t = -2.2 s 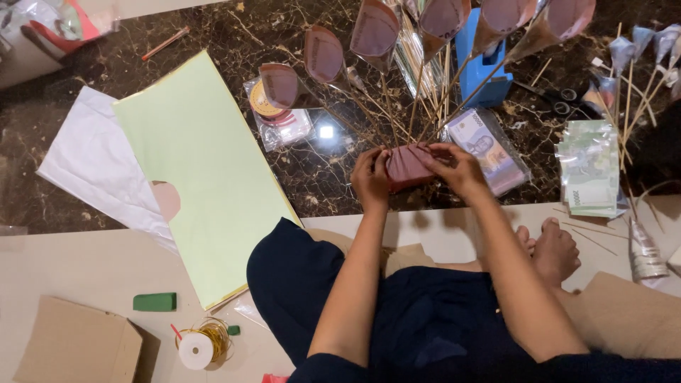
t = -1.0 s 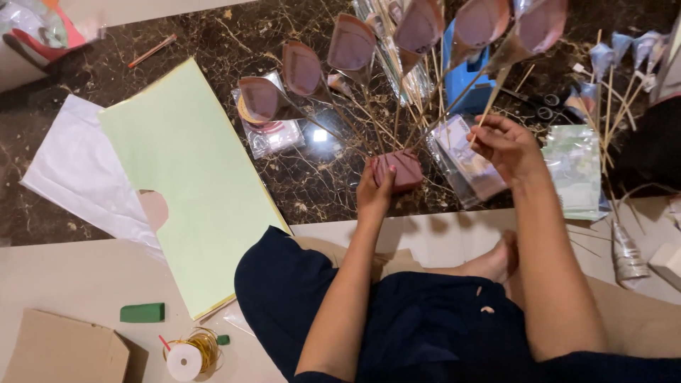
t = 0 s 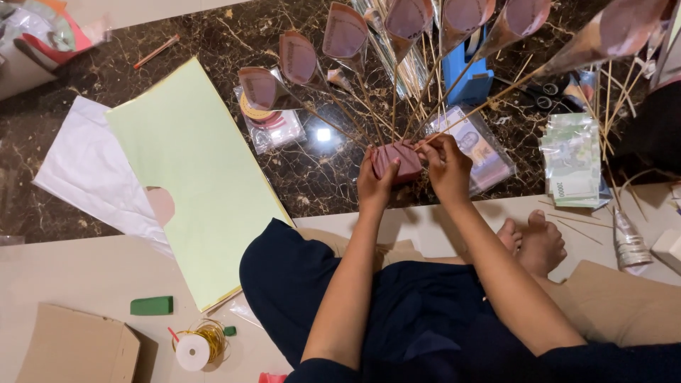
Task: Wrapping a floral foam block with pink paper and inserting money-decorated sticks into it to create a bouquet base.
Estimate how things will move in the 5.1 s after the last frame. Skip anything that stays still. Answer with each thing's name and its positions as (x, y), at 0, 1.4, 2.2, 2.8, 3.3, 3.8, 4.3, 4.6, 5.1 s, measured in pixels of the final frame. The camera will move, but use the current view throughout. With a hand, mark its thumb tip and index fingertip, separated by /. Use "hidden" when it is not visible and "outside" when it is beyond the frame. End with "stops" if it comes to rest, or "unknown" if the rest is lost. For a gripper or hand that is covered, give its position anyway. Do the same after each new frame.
pink banknote cone on a stick: (575, 51) (564, 55) (554, 60) (557, 63) (542, 64) (534, 64) stops
pink banknote cone on a stick: hidden hidden hidden hidden hidden hidden hidden (535, 58) (364, 154)
left hand: (401, 163)/(375, 152) (401, 164)/(379, 153) (402, 162)/(376, 150) (400, 162)/(376, 150) (400, 162)/(378, 151) (401, 163)/(374, 150) (402, 156)/(366, 148) (390, 180)/(356, 162) (417, 208)/(406, 179)
right hand: (427, 145)/(429, 141) (423, 142)/(425, 142) (414, 146)/(418, 145) (416, 143)/(419, 148) (413, 144)/(417, 150) (418, 147)/(423, 145) (444, 124)/(448, 120) (500, 103)/(514, 89) (446, 207)/(441, 200)

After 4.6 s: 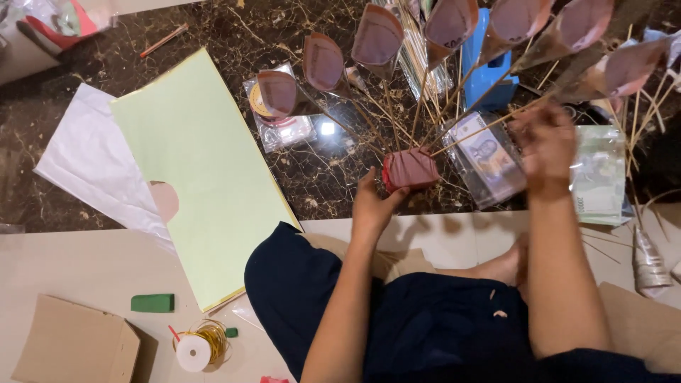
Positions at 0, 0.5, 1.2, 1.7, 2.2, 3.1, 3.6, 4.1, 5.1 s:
pink banknote cone on a stick: (569, 69) (383, 163) (273, 220) (252, 143) (263, 143) (276, 138) (285, 130) (283, 114) (292, 128)
left hand: (408, 190)/(372, 168) (439, 225)/(429, 194) (390, 191)/(388, 184) (378, 160)/(381, 164) (378, 160)/(383, 164) (383, 160)/(388, 160) (384, 160)/(389, 160) (383, 158)/(387, 157) (382, 162)/(378, 159)
right hand: (528, 115)/(544, 101) (467, 223)/(462, 215) (390, 190)/(392, 183) (416, 169)/(424, 165) (424, 169)/(439, 167) (422, 168)/(435, 167) stops

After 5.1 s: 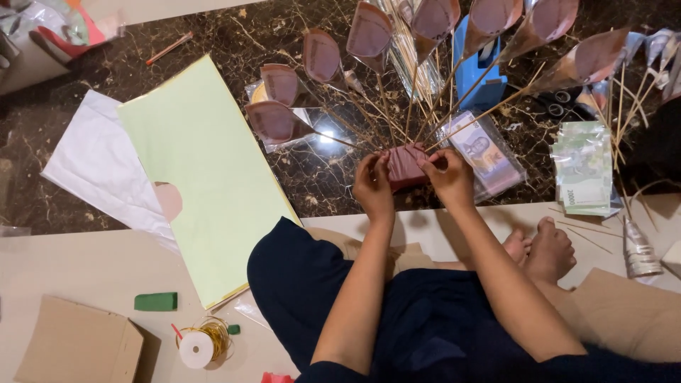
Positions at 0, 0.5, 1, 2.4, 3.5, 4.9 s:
pink banknote cone on a stick: (293, 128) (301, 121) (308, 126) (312, 128) (314, 130) (315, 134)
left hand: (380, 159)/(376, 156) (381, 157)/(381, 157) (386, 160)/(386, 161) (383, 160)/(386, 160) (384, 160)/(386, 162) (396, 164)/(383, 161)
right hand: (418, 165)/(430, 165) (419, 167)/(431, 165) (417, 167)/(429, 166) (419, 167)/(430, 164) (427, 151)/(432, 154) (407, 144)/(410, 136)

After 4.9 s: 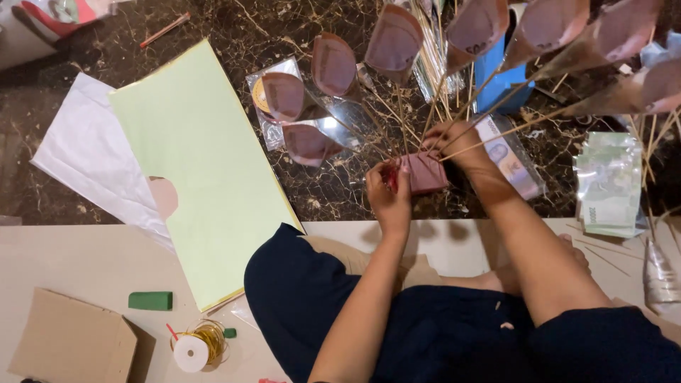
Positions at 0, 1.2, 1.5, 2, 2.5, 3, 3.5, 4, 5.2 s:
pink banknote cone on a stick: hidden outside (642, 124) (593, 104) (582, 108) (572, 102) (563, 100) (553, 98) (540, 106)
left hand: (407, 172)/(393, 167) (401, 170)/(397, 169) (403, 173)/(398, 171) (400, 176)/(395, 172) (401, 179)/(391, 178) (442, 169)/(447, 157) (453, 163)/(456, 149) (449, 161)/(452, 151) (441, 164)/(445, 156)
right hand: (419, 147)/(422, 138) (558, 164)/(576, 157) (465, 159)/(473, 163) (453, 152)/(459, 158) (450, 153)/(455, 157) (453, 155)/(456, 160) (457, 158)/(457, 157) (448, 167)/(449, 161) (442, 168)/(442, 167)

